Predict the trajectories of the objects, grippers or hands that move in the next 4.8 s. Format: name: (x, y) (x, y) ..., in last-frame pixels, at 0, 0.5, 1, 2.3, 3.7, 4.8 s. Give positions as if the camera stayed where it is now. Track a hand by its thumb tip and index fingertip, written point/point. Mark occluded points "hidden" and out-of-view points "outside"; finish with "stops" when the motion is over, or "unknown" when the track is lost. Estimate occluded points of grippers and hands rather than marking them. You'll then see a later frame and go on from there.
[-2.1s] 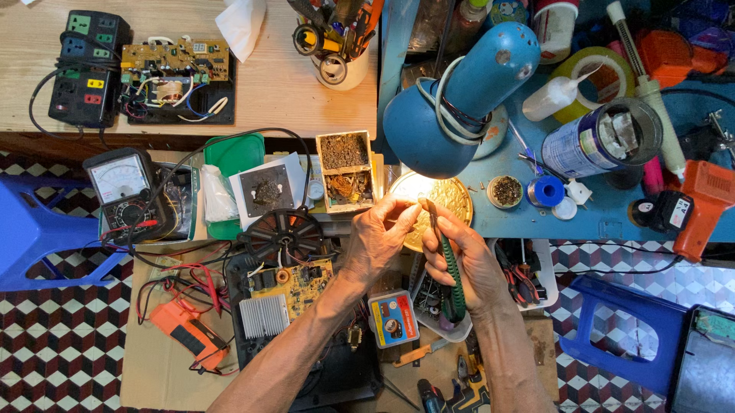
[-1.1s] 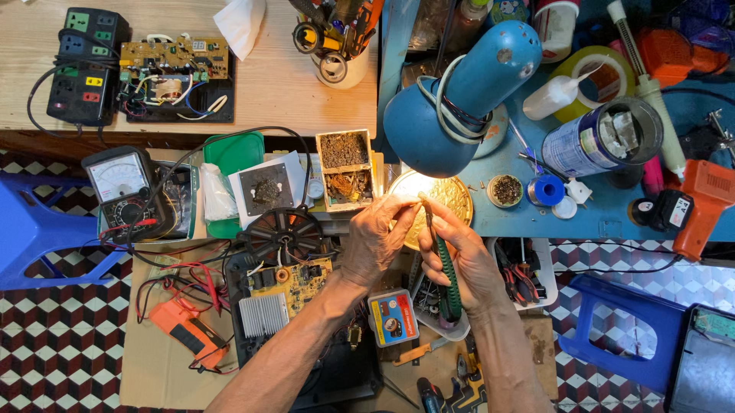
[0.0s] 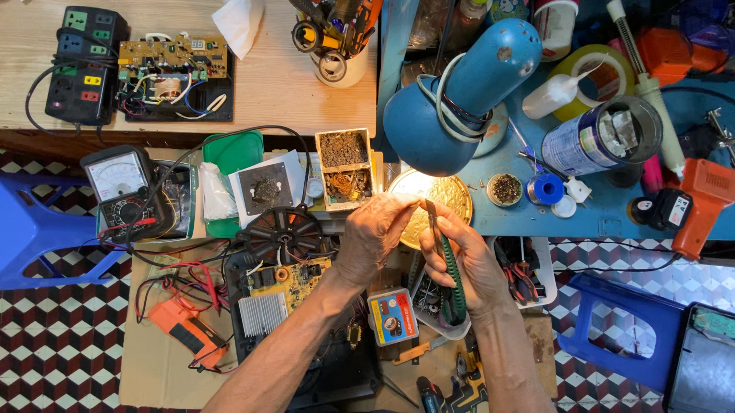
green-handled utility knife: (450, 266) (450, 264) (450, 262) (486, 334) outside (414, 360)
left hand: (414, 212)/(415, 200) (389, 199)/(404, 189) (416, 199)/(420, 207) (298, 271)/(306, 270) (254, 352)/(259, 348) outside/(246, 412)
right hand: (446, 221)/(425, 203) (446, 223)/(424, 201) (450, 223)/(429, 200) (491, 293)/(485, 275) (401, 406)/(401, 391) (405, 327)/(416, 330)

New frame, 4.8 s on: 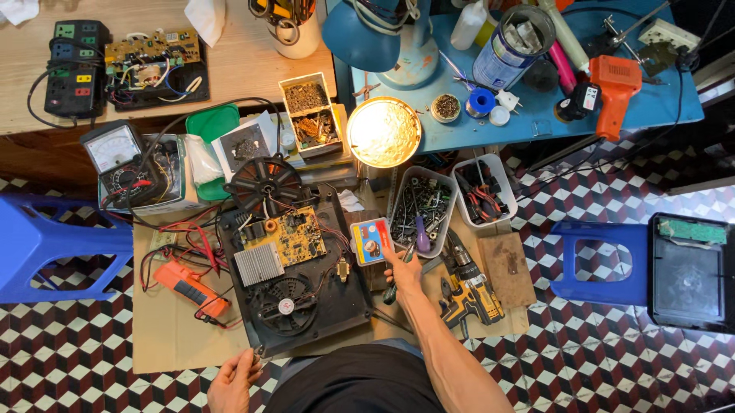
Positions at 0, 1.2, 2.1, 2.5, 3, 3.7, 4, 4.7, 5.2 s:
green-handled utility knife: (397, 279) (582, 297) (524, 301) (443, 338) (395, 329) (392, 307) (404, 300) (432, 294) (404, 283)
small plastic box with colorful label: (371, 242) (551, 258) (489, 260) (491, 250) stops
left hand: (249, 351)/(251, 354) (285, 328)/(283, 330) (270, 288)/(277, 288) (245, 227)/(250, 226) (267, 237)/(272, 237) (333, 174)/(340, 176) (371, 118)/(376, 125) (432, 112)/(431, 120) (238, 187)/(248, 203)
right hand: (384, 249)/(396, 254) (569, 268)/(563, 266) (514, 266)/(520, 269) (438, 317)/(436, 325) (384, 295)/(384, 298) (380, 270)/(380, 270) (392, 268)/(392, 268) (424, 261)/(421, 268) (398, 248)/(390, 255)

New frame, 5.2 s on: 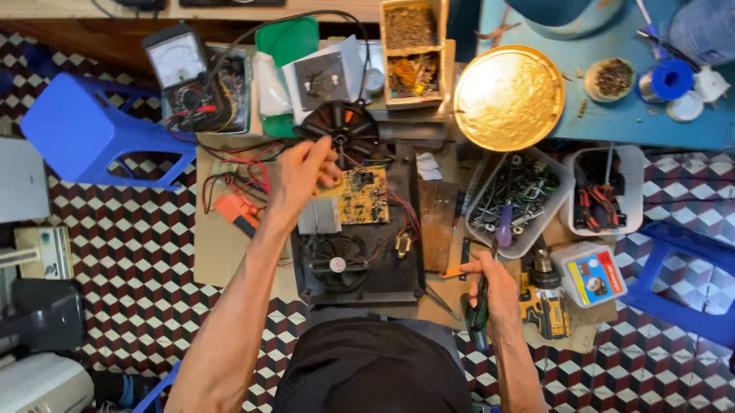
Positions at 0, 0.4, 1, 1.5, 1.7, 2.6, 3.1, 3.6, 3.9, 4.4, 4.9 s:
green-handled utility knife: (482, 296) (408, 283) (374, 262) (366, 259) (365, 248) hidden hidden hidden (439, 301) hidden hidden
black induction cooker base with circuit board and fan: (358, 229) (358, 229) (358, 229) (358, 229) (358, 229) (358, 229) (358, 229) (367, 238) (369, 239) (369, 253) (356, 252)
round copper induction coil with black spokes: (340, 133) (340, 133) (340, 133) (340, 133) (340, 133) (340, 133) (340, 133) (340, 133) (340, 133) (357, 151) (346, 154)
left hand: (326, 143)/(332, 161) (319, 222)/(318, 217) (346, 221)/(346, 208) (347, 218)/(345, 203) (347, 219)/(343, 205) (346, 216)/(342, 214) (304, 249)/(295, 241) (305, 266)/(310, 266) (303, 257)/(313, 257) (304, 252)/(317, 255) (293, 256)/(310, 252)
right hand: (488, 257)/(473, 256) (407, 248)/(399, 241) (371, 232)/(377, 222) (361, 227)/(365, 217) (359, 224)/(364, 211) (359, 227)/(364, 213) (350, 228)/(357, 212) (403, 238)/(411, 224) (438, 247)/(435, 255) (425, 247)/(437, 248) (339, 144)/(334, 120)

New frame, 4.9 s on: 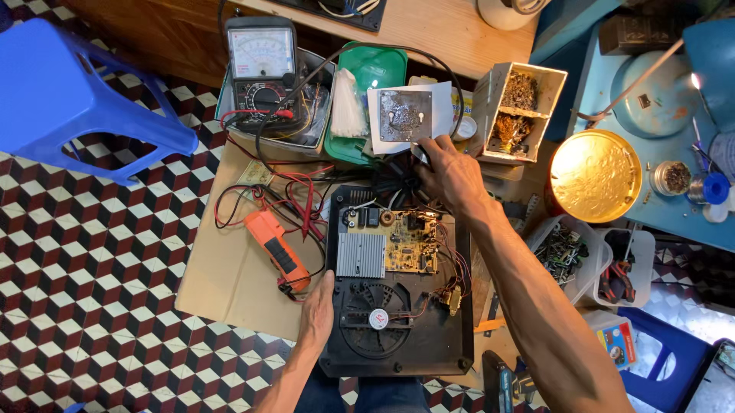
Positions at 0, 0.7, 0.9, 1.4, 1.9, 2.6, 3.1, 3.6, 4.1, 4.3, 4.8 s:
green-handled utility knife: hidden hidden hidden hidden hidden hidden (602, 292) (606, 303) outside outside outside
black induction cooker base with circuit board and fan: (397, 281) (394, 302) (399, 307) (449, 318) (505, 318) (534, 313) (534, 306) (540, 296) stops
round copper induction coil with black spokes: (402, 178) (436, 226) (456, 238) (532, 252) (543, 238) (542, 253) (524, 245) (492, 237) (463, 226) (452, 223) (438, 233)
left hand: (327, 276)/(332, 273) (323, 279)/(330, 280) (322, 278)/(333, 293) (367, 282)/(369, 294) (431, 311)/(430, 314) (496, 343)/(485, 333) (503, 348)/(488, 359) (477, 259)/(473, 253) (450, 249)/(450, 241) (442, 246)/(441, 239) (430, 262)/(434, 254)
right hand: (419, 168)/(419, 144) (453, 256)/(461, 237) (476, 268)/(480, 256) (559, 280)/(572, 269) (585, 283)/(577, 248) (566, 285)/(564, 249) (537, 285)/(526, 251) (528, 283)/(534, 236) (561, 380)/(556, 377) (527, 383)/(514, 378) (518, 396)/(504, 391)

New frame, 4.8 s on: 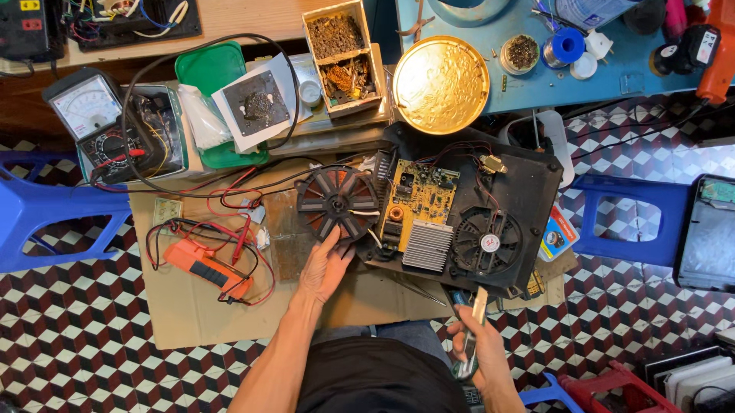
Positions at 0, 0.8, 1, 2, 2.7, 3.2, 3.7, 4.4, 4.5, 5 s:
green-handled utility knife: (472, 335) (471, 311) (466, 316) (452, 249) (433, 220) stops
round copper induction coil with black spokes: (336, 203) (324, 217) stops
left hand: (336, 233)/(340, 224) (356, 250)/(366, 246) (398, 257)/(407, 256) (406, 236)/(399, 236) (418, 223)/(407, 218) (416, 220)/(411, 217) (414, 217)/(409, 215) (416, 218)/(411, 220) stops
right hand: (466, 312)/(458, 311) (479, 286)/(468, 274) (470, 282)/(463, 267) (448, 219)/(435, 217) (436, 221)/(434, 217) stops

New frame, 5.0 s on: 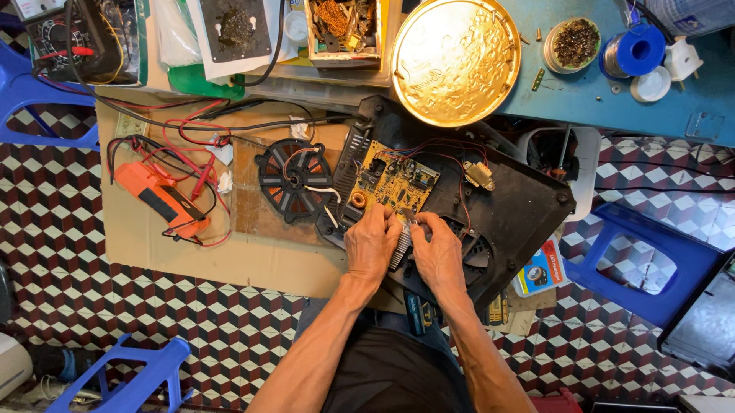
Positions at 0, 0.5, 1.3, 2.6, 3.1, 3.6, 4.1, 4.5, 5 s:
green-handled utility knife: (411, 221) (409, 222) (400, 223) (399, 224) (400, 223) (409, 224) (401, 239) stops
right hand: (415, 224)/(417, 219) (411, 225)/(413, 217) (405, 227)/(406, 218) (408, 230)/(406, 220) (410, 229)/(408, 219) (412, 232)/(416, 222) (401, 235)/(408, 223) stops

